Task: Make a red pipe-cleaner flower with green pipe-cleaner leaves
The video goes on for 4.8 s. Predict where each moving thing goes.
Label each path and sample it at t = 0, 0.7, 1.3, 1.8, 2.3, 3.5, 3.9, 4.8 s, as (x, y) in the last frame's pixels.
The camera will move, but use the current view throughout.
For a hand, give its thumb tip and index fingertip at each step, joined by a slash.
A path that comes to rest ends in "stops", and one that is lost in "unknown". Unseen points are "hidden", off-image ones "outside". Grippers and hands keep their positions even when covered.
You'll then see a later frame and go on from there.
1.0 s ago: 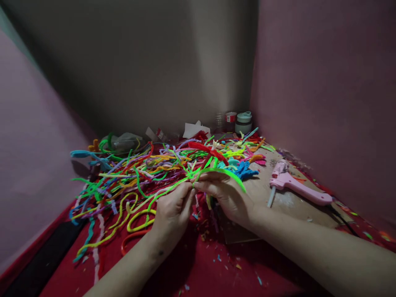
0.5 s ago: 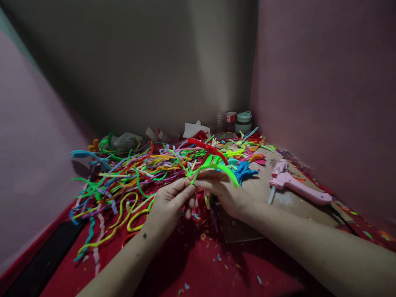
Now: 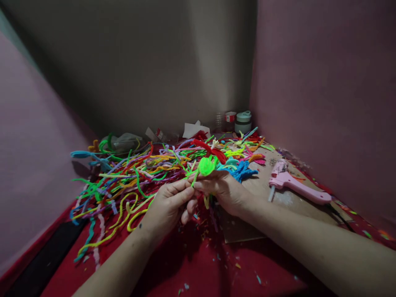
red pipe-cleaner flower with green leaf: (204, 162) (202, 162) (204, 161) (211, 153) (206, 139) (208, 147) (212, 147) (213, 149)
left hand: (195, 188)/(196, 199) (194, 185)/(193, 194) (193, 187)/(194, 197) (202, 180)/(202, 185) (201, 162)/(200, 170) (198, 171)/(199, 176) (203, 169)/(199, 179) (202, 169)/(202, 178)
right hand: (196, 185)/(194, 184) (198, 183)/(198, 181) (197, 188)/(196, 181) (201, 172)/(200, 170) (201, 156)/(196, 158) (202, 170)/(198, 166) (203, 169)/(197, 166) (204, 169)/(204, 167)

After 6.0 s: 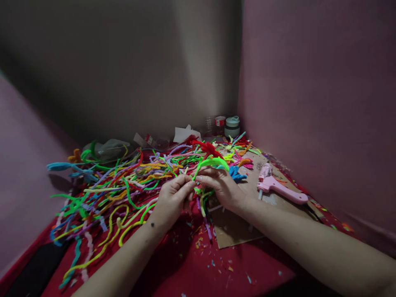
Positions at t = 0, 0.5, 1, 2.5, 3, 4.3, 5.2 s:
right hand: (198, 179)/(197, 183) (196, 180)/(192, 177) (197, 178)/(195, 178) (194, 178)/(196, 183) (196, 180)/(193, 182) (197, 179)/(194, 178) (196, 178)/(190, 178)

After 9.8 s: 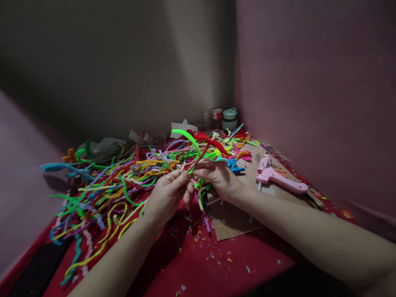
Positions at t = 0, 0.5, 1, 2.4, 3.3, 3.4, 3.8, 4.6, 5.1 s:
red pipe-cleaner flower with green leaf: (202, 150) (199, 149) (198, 147) (194, 154) (184, 166) (183, 166) (188, 166) (178, 164) (177, 165)
left hand: (191, 174)/(192, 180) (192, 177)/(191, 183) (189, 173)/(190, 173) (190, 188)/(190, 182) (194, 183)/(190, 183) (193, 184)/(190, 183) (191, 187)/(186, 173) (192, 183)/(189, 180) (188, 185)/(185, 186)
right hand: (193, 172)/(190, 172) (191, 174)/(190, 175) (192, 172)/(194, 174) (191, 178)/(195, 178) (183, 196)/(182, 194) (183, 196)/(181, 194) (183, 200)/(182, 200) (184, 195)/(181, 197) (186, 204)/(192, 211)

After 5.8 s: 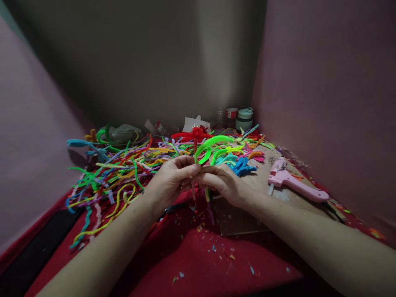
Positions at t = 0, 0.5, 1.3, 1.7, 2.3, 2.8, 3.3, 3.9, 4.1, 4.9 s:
red pipe-cleaner flower with green leaf: (196, 144) (197, 146) (186, 150) (186, 148) (194, 145) (183, 148) (189, 144) (189, 155) (189, 158) (183, 164)
scissors with red and yellow handles: (165, 212) (165, 212) (165, 212) (165, 212) (165, 212) (165, 212) (165, 212) (165, 212) (165, 212) (157, 215)
round yellow thread spool: hidden (205, 185) (206, 186) (206, 187) (205, 185) (207, 187) (206, 190) (207, 191) (210, 194) (210, 194)
left hand: (202, 168)/(199, 165) (204, 168)/(196, 173) (196, 174)/(201, 174) (202, 170)/(196, 171) (199, 165)/(197, 165) (196, 165)/(195, 167) (189, 162)/(194, 165) (192, 166)/(194, 171) (196, 169)/(197, 177) (147, 220)/(152, 222)
right hand: (196, 177)/(187, 188) (195, 179)/(197, 189) (194, 190)/(197, 199) (196, 180)/(197, 192) (197, 180)/(190, 189) (197, 169)/(194, 194) (193, 181)/(197, 201) (197, 184)/(199, 198) (198, 189)/(197, 203) (199, 187)/(199, 198)

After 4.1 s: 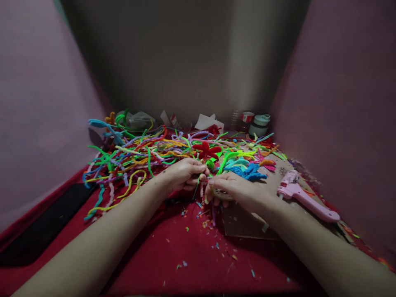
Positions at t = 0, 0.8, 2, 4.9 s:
scissors with red and yellow handles: (170, 200) (166, 204) hidden (154, 201)
round yellow thread spool: (222, 193) (221, 193) (219, 197) (221, 203)
left hand: (210, 167)/(209, 174) (157, 206)/(161, 209) unknown
right hand: (211, 186)/(208, 200) (212, 185)/(210, 195) (207, 189)/(206, 200) (208, 194)/(200, 203)

